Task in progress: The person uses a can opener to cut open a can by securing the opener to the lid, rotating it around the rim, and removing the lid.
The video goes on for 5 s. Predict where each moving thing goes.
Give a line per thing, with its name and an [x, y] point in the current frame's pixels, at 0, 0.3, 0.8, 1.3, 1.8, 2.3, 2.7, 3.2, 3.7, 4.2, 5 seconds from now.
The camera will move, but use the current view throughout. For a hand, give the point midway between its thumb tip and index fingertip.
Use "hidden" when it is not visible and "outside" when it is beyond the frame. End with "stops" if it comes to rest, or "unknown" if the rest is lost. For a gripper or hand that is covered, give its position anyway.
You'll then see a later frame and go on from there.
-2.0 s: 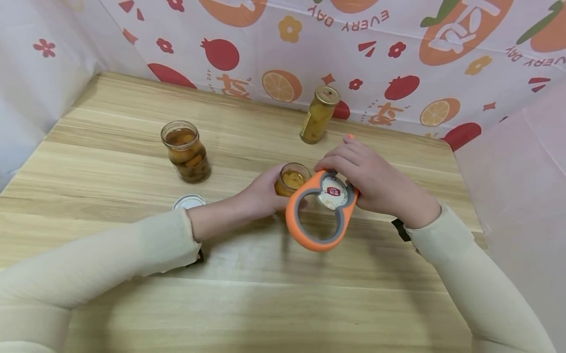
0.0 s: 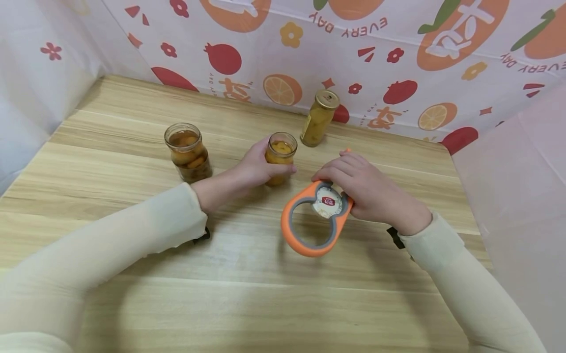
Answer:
orange and gray jar opener: [325, 205] [326, 205] [326, 205] [325, 204] [325, 205] [319, 210] [318, 214] [318, 214] [326, 208] stops
white lid with red logo: [328, 202] [328, 203] [328, 202] [328, 201] [327, 202] [322, 206] [320, 210] [316, 209] [289, 204] [286, 211] [281, 213]
left hand: [279, 155] [278, 154] [264, 149] [249, 158] [285, 201] [297, 191] [298, 190] [299, 192] [295, 209] [283, 219] [272, 221]
right hand: [305, 195] [306, 194] [307, 194] [308, 193] [307, 194] [302, 193] [299, 194] [308, 190] [318, 186] stops

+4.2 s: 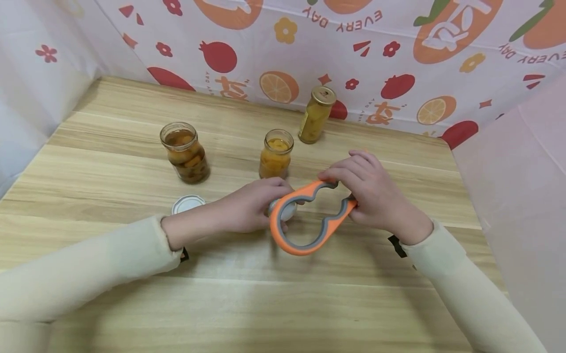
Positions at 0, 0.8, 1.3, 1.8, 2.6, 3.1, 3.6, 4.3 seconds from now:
orange and gray jar opener: [325, 206] [322, 207] [325, 207] [337, 205] [346, 213] stops
tall slim glass jar of yellow fruit: [316, 117] [316, 117] [316, 117] [316, 117] [316, 117] [318, 119] [318, 120] [326, 138]
small gold lid with white underside: [324, 95] [324, 95] [324, 95] [324, 95] [324, 95] [328, 98] [328, 98] [335, 118]
left hand: [280, 217] [269, 219] [265, 224] [284, 185] [313, 87] [324, 101] [320, 101] [319, 125]
right hand: [316, 185] [313, 187] [316, 187] [328, 188] [335, 195] stops

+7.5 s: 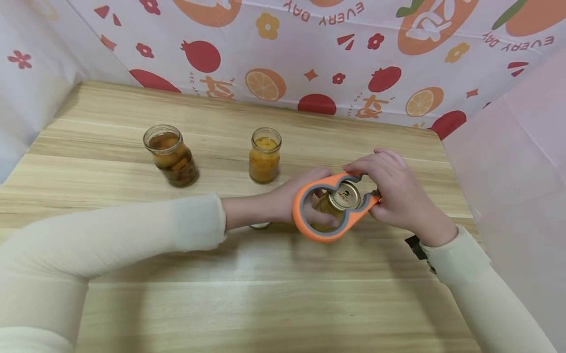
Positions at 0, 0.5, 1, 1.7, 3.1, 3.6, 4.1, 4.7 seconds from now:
tall slim glass jar of yellow fruit: [332, 207] [330, 205] [330, 204] [331, 205] [332, 210] [332, 210] [332, 209] [331, 192]
small gold lid with white underside: [344, 195] [345, 194] [344, 194] [344, 194] [344, 196] [345, 195] [349, 192] [357, 195]
left hand: [325, 209] [332, 205] [335, 202] [338, 190] [332, 214] [333, 214] [332, 211] [328, 198]
right hand: [345, 180] [340, 181] [337, 182] [333, 184] [326, 178] [326, 176] [336, 169] [349, 172]

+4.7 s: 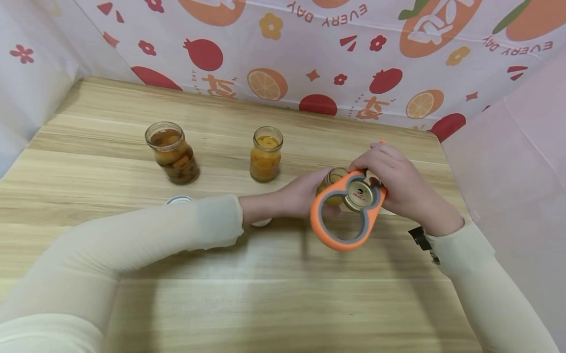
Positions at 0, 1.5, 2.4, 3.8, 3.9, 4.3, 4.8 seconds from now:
tall slim glass jar of yellow fruit: [332, 192] [332, 163] [333, 157] stops
left hand: [328, 198] [327, 159] [328, 154] [308, 161] [306, 165] [314, 194] [331, 201]
right hand: [350, 172] [347, 184] [343, 185] [339, 186] [337, 187] stops

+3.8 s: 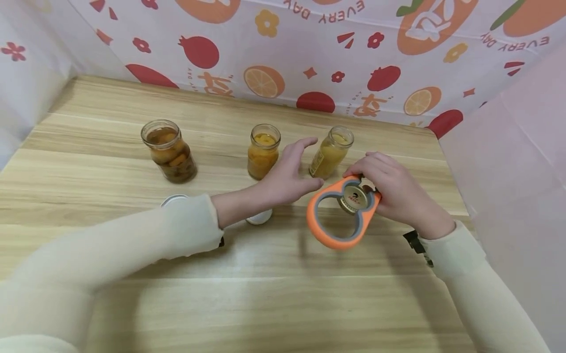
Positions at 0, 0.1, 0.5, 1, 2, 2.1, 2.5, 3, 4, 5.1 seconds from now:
small gold lid with white underside: [354, 199] [353, 198] [353, 198] [351, 200] [347, 203] [347, 203] [341, 209] [338, 211] [333, 213] [326, 210]
left hand: [306, 160] [304, 163] [312, 193] [329, 200] [335, 204] [336, 203] [333, 205] [330, 211] [327, 217] [317, 214]
right hand: [336, 185] [334, 186] [332, 187] [330, 187] [329, 186] [330, 186] [340, 182] [347, 181] stops

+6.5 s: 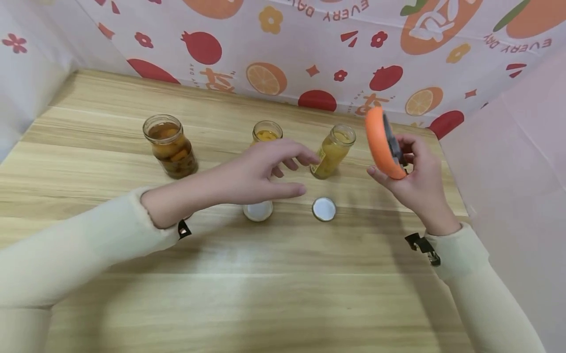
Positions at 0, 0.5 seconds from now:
left hand: [297, 177] [277, 189]
right hand: [367, 155] [374, 144]

